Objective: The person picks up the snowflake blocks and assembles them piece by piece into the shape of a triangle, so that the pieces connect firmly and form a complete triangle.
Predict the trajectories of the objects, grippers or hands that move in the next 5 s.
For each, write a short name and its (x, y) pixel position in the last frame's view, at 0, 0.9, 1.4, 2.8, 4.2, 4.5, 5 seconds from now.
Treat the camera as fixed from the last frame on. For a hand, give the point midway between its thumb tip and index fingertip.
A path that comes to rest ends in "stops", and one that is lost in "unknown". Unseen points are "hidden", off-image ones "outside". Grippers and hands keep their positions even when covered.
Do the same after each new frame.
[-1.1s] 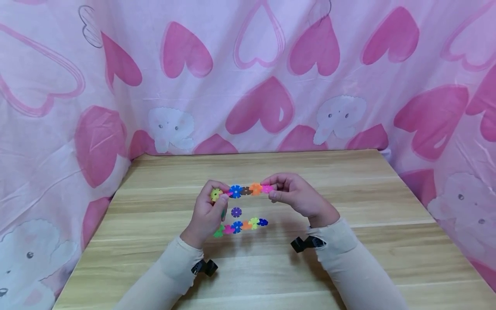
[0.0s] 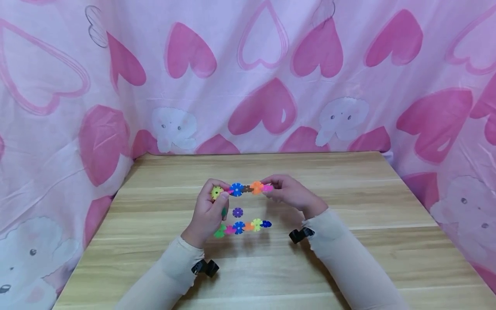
purple snowflake block: (238, 212) (238, 212) (244, 210) (278, 184) (283, 186) stops
right hand: (261, 190) (239, 217) (246, 216) (276, 186) (268, 189) (269, 190) (270, 185)

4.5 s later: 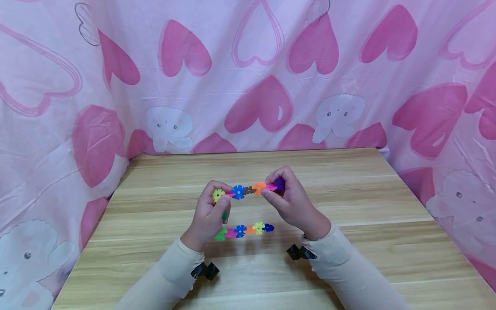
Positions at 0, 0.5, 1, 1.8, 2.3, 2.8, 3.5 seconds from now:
multicolored snowflake block assembly: (239, 192) (239, 193) (213, 176) (236, 186) (240, 190) (245, 194) (239, 186)
pink snowflake block: (270, 187) (271, 185) (242, 162) (265, 173) (268, 177) (267, 173) (251, 163)
purple snowflake block: (279, 184) (280, 182) (252, 157) (274, 169) (277, 173) (273, 167) (254, 155)
left hand: (231, 195) (231, 194) (205, 181) (230, 189) (236, 191) (244, 195) (239, 187)
right hand: (266, 188) (267, 183) (257, 192) (270, 172) (269, 176) (275, 166) (266, 199)

